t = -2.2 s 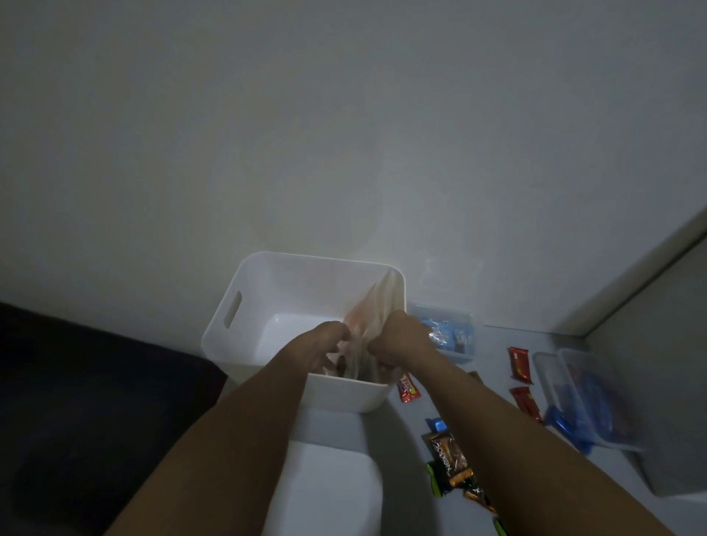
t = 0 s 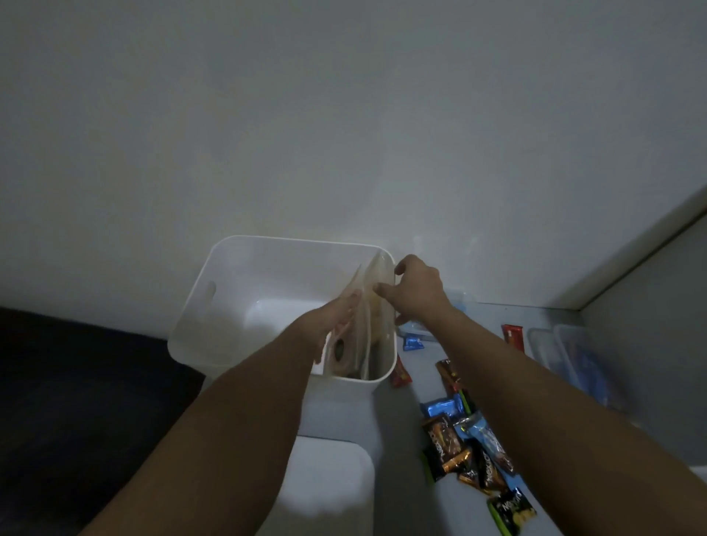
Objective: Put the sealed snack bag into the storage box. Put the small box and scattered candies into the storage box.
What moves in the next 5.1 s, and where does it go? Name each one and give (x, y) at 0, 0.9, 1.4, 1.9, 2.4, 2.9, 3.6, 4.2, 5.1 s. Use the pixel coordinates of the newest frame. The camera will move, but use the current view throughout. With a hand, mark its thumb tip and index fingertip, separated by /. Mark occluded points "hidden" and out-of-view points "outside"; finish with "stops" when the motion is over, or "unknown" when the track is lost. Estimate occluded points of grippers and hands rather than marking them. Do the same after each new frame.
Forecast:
small clear box of blue and red candies: (585, 370) (585, 370) (585, 370) (585, 370) (585, 370) (572, 355) (455, 301) (445, 298) (522, 262)
small clear box of light blue packets: (451, 312) (451, 312) (451, 312) (451, 312) (451, 312) (451, 312) (451, 312) (443, 323) (509, 300)
left hand: (363, 293)/(355, 312) (482, 360)/(469, 360) (477, 419)/(461, 420) (488, 378)/(475, 382) (566, 352)/(546, 343) (538, 332)/(524, 315) (416, 307)/(407, 306) (404, 297)/(395, 309) (454, 254)/(451, 267)
right hand: (371, 284)/(395, 273) (525, 401)/(530, 407) (550, 427)/(556, 434) (557, 388)/(573, 399) (612, 410)/(617, 428) (594, 390)/(601, 393) (501, 308)/(493, 309) (486, 306)/(476, 309) (581, 260)/(562, 263)

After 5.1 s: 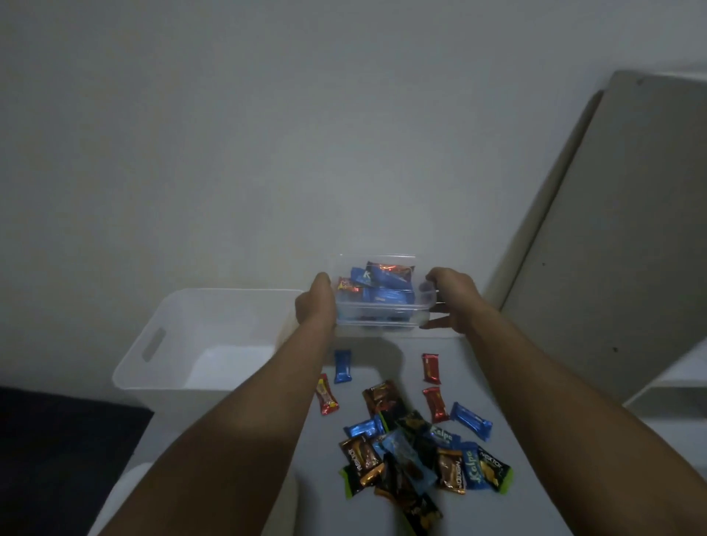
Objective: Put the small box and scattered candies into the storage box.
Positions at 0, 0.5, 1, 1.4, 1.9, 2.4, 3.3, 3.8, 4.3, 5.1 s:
small clear box of blue and red candies: (378, 284) (264, 286) (219, 323) (223, 350) (223, 362) (227, 362) (217, 358) (204, 355) stops
small clear box of light blue packets: (378, 314) (261, 315) (214, 348) (220, 375) (225, 383) (233, 382) (224, 382) (227, 375) (229, 369) (229, 369)
bunch of brown and blue candy packets: (362, 453) (362, 453) (362, 453) (362, 453) (362, 453) (362, 453) (362, 453) (362, 453) (362, 453) (378, 459)
left hand: (331, 281)/(335, 293) (202, 288)/(212, 293) (166, 324)/(176, 325) (176, 340)/(189, 342) (201, 345)/(206, 352) (215, 366)/(209, 352) (207, 372)/(210, 354) (299, 338)/(308, 319) (384, 436)/(379, 411) (387, 504)/(381, 429)
right hand: (428, 283)/(420, 287) (307, 276)/(305, 284) (251, 315)/(254, 320) (244, 331)/(251, 336) (243, 332)/(252, 344) (230, 334)/(255, 349) (249, 317)/(250, 334) (345, 300)/(341, 316) (434, 400)/(444, 412) (428, 500)/(445, 441)

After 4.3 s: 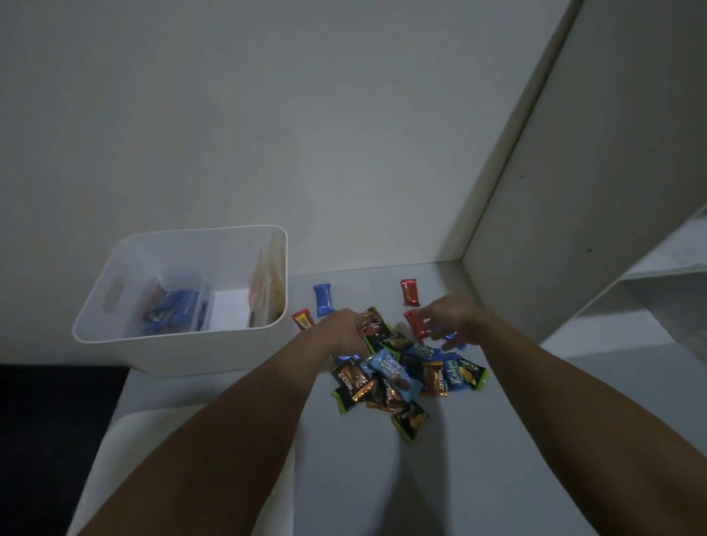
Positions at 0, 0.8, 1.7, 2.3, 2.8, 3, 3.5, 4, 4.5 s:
bunch of brown and blue candy packets: (352, 379) (362, 377) (359, 371) (335, 292) (227, 271) (212, 283) (234, 308) stops
bunch of blue and black-green candy packets: (454, 375) (451, 372) (456, 369) (410, 293) (287, 270) (252, 277) (232, 301) stops
left hand: (368, 355)/(360, 334) (374, 413)/(363, 351) (359, 372)/(357, 356) (323, 307)/(332, 283) (207, 285)/(211, 271) (193, 299)/(192, 287) (219, 286)/(209, 282) (266, 269)/(263, 267) (380, 349)/(365, 326)
right hand: (413, 316)/(422, 327) (411, 403)/(423, 353) (444, 358)/(443, 361) (394, 274)/(394, 278) (269, 250)/(276, 253) (242, 257)/(240, 254) (238, 255)/(240, 264) (306, 247)/(308, 252) (410, 312)/(418, 312)

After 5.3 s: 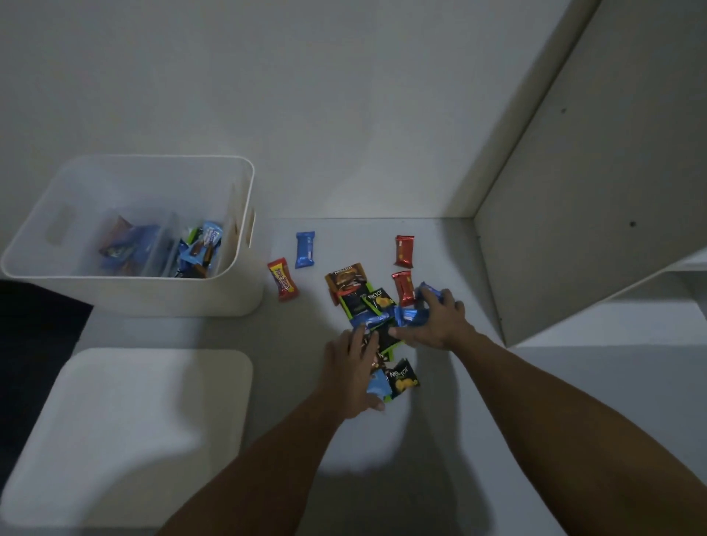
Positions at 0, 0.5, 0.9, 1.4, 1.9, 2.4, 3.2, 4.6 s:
bunch of black-green and blue candy packets: (370, 309) (359, 306) (359, 303) (355, 311) (343, 307) (313, 256) (132, 216) (189, 259)
bunch of red and blue candy bars: (416, 293) (395, 292) (397, 306) (395, 309) (396, 304) (373, 239) (183, 190) (210, 240)
brown snack packet: (347, 281) (347, 281) (347, 281) (341, 277) (339, 289) (333, 290) stops
light blue snack packet: (378, 385) (353, 352) (340, 358) (324, 365) (324, 365) (324, 365) (324, 365) (338, 375)
left hand: (385, 402)/(373, 331) (352, 360)/(348, 323) (350, 328)/(347, 295) (361, 333)/(356, 303) (348, 310)/(342, 307) (304, 276)/(310, 256) (120, 236)/(113, 216) (351, 374)/(313, 324)
right hand: (389, 334)/(420, 289) (371, 347)/(375, 283) (388, 328)/(386, 293) (391, 320)/(387, 298) (396, 310)/(386, 297) (366, 244)/(358, 240) (150, 200)/(159, 193) (367, 378)/(405, 328)

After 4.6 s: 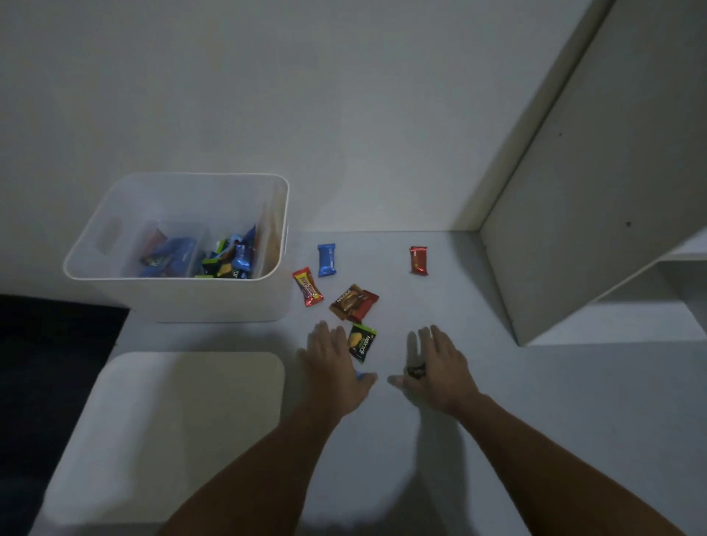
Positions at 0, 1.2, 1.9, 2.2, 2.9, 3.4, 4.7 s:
red candy bar: (419, 260) (413, 248) (390, 276) hidden hidden hidden hidden
blue candy bar: (326, 260) (324, 256) (333, 275) (340, 285) (328, 297) (331, 304) (348, 281)
red and yellow candy bar: (307, 286) (309, 259) (325, 263) (327, 270) (311, 290) hidden hidden
brown snack packet: (351, 302) (351, 302) (357, 290) (358, 290) (359, 284) (371, 276) (384, 256)
black and green snack packet: (418, 371) (395, 293) hidden hidden hidden hidden (399, 299)
left hand: (376, 371)/(338, 326) (345, 281)/(332, 260) (348, 285)/(337, 284) (355, 293)/(335, 277) (339, 312)/(324, 293) (329, 304)/(331, 298) (342, 286)/(349, 270)
right hand: (392, 375)/(424, 328) (373, 295)/(387, 253) (388, 283)/(394, 276) (388, 285)/(385, 266) (365, 289)/(368, 279) (376, 284)/(380, 281) (385, 261)/(392, 259)

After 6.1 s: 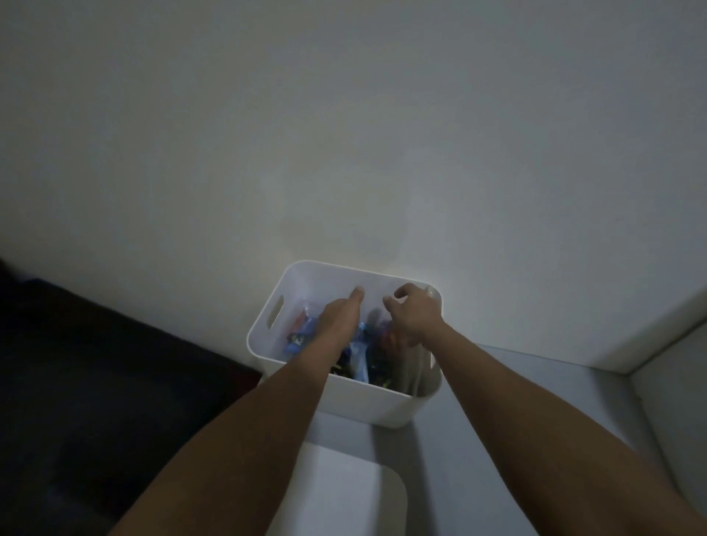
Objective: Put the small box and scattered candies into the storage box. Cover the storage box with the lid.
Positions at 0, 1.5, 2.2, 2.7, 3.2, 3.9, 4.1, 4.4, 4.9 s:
white storage box lid: (337, 495) (337, 495) outside (265, 509) (272, 398) (349, 321) (350, 320) (350, 320) (357, 322)
left hand: (356, 285)/(350, 305) (226, 506)/(208, 484) (227, 492)/(203, 514) (151, 455)/(150, 482) (155, 380)/(168, 380) (255, 296)/(255, 284) (260, 295)/(263, 284) (257, 299)/(264, 287) (294, 308)/(280, 290)
right hand: (384, 294)/(395, 295) outside/(400, 524) (382, 515)/(400, 514) (369, 463)/(385, 455) (376, 377)/(380, 365) (446, 322)/(448, 320) (446, 321)/(446, 319) (446, 321)/(442, 318) (436, 337)/(444, 318)

